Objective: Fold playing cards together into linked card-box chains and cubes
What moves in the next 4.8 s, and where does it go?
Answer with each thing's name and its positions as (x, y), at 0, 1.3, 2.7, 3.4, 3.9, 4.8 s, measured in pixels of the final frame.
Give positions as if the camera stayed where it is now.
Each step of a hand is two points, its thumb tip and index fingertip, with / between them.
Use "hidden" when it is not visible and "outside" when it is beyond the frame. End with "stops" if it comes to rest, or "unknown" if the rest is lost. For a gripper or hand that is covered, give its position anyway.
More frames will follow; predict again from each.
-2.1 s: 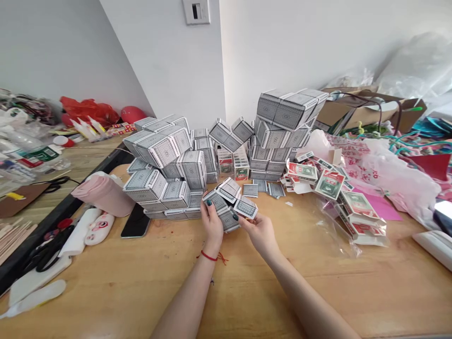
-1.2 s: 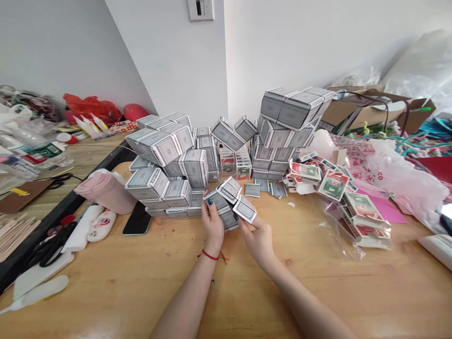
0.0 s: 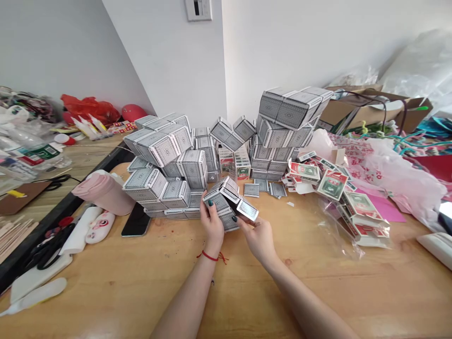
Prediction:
linked playing-card cube assembly: (229, 202) (229, 204) (224, 203) (235, 209) (239, 202) (254, 203)
left hand: (210, 203)/(205, 192) (206, 202)/(211, 196) (206, 202)/(215, 199) (218, 205)/(220, 198) (223, 205)/(220, 205) (245, 221)/(242, 200)
right hand: (237, 219)/(234, 214) (245, 219)/(245, 234) (237, 228)/(230, 207) (243, 214)/(249, 212) (250, 211)/(264, 192) unknown

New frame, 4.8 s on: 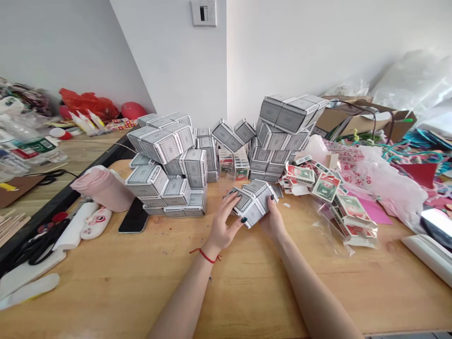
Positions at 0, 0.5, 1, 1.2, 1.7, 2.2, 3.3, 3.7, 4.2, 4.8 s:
left hand: (243, 219)/(241, 198) (244, 222)/(238, 197) (243, 223)/(238, 198) (243, 227)/(243, 202) (245, 227)/(242, 203) (249, 217)/(243, 200) (245, 209)/(242, 191) (243, 214)/(242, 195) (246, 214)/(246, 198) (252, 219)/(250, 203)

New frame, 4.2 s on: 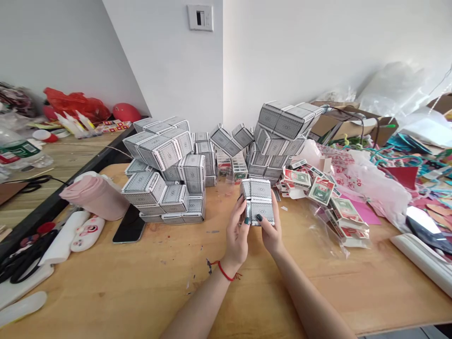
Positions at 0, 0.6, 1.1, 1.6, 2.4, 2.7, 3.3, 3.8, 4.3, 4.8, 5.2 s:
left hand: (247, 220)/(247, 203) (254, 224)/(251, 209) (254, 231)/(257, 216) (251, 232)/(253, 210) (246, 230)/(245, 210) (243, 230)/(242, 211) (245, 224)/(242, 210) (244, 222)/(242, 212) (246, 222)/(246, 211) (247, 225)/(248, 215) (247, 226)/(248, 216)
right hand: (262, 215)/(270, 194) (270, 206)/(262, 195) (269, 203)/(258, 199) (271, 201)/(258, 198) (272, 203)/(268, 200) (271, 206)/(268, 202) (272, 209)/(277, 195) (265, 213)/(274, 196) (273, 206)/(276, 194) stops

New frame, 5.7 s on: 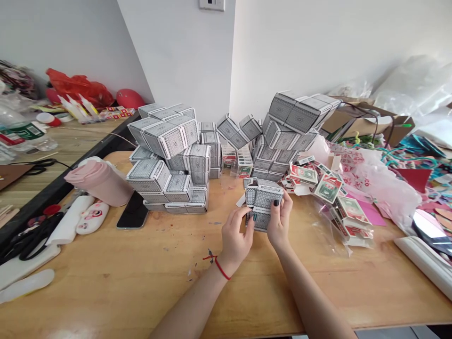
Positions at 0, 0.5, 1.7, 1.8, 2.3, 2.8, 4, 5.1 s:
linked playing-card cube assembly: (263, 203) (265, 204) (258, 212) (258, 212) (259, 213) (259, 213) (257, 213) (242, 210)
left hand: (251, 221)/(252, 211) (251, 221)/(249, 206) (252, 226)/(256, 208) (253, 226)/(257, 209) (257, 227)/(255, 214) (254, 225)/(256, 219) (258, 228)/(250, 202) (232, 206)/(223, 187)
right hand: (278, 203)/(281, 190) (277, 204)/(281, 188) (276, 210)/(269, 200) (276, 210)/(269, 200) (276, 214)/(269, 201) (274, 214)/(269, 203) (272, 213)/(263, 200) (264, 209)/(259, 191)

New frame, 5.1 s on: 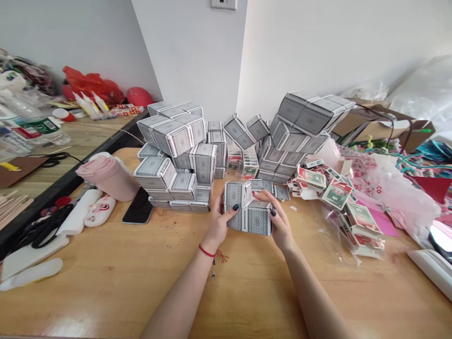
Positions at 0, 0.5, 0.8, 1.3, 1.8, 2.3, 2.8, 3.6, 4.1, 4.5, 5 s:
linked playing-card cube assembly: (246, 212) (240, 212) (238, 213) (244, 225) (243, 229) (245, 227) (245, 229) (249, 229) (252, 222) (250, 212) (246, 216)
left hand: (236, 207)/(228, 187) (237, 217)/(220, 184) (237, 216)/(226, 189) (243, 221)/(239, 195) (236, 211)/(242, 200) (236, 207)/(241, 197) (235, 207)/(242, 199) (244, 215)/(245, 195) (252, 222)/(246, 198) (252, 225)/(238, 196) (246, 221)/(248, 210)
right hand: (269, 212)/(264, 193) (251, 224)/(255, 200) (250, 224)/(251, 202) (245, 229)/(245, 207) (243, 228)/(247, 211) (246, 226)/(247, 206) (247, 224)/(249, 210) (254, 220)/(253, 208) (261, 222)/(258, 197) (263, 220)/(259, 195) (255, 224)/(249, 207)

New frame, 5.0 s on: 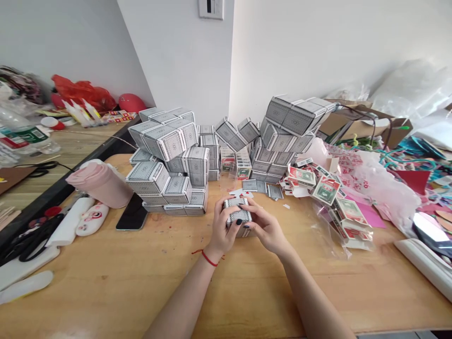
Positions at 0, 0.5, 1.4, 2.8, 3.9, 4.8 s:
linked playing-card cube assembly: (239, 216) (242, 219) (238, 213) (241, 218) (244, 220) (239, 228)
left hand: (239, 221)/(241, 210) (234, 217)/(236, 209) (236, 212)/(219, 189) (231, 206)/(232, 198) (226, 202)/(233, 203) (230, 205)/(231, 213)
right hand: (248, 224)/(242, 207) (246, 221)/(246, 206) (250, 214)/(253, 200) (243, 218)/(238, 212) (241, 216)/(237, 214) (255, 210)/(248, 207)

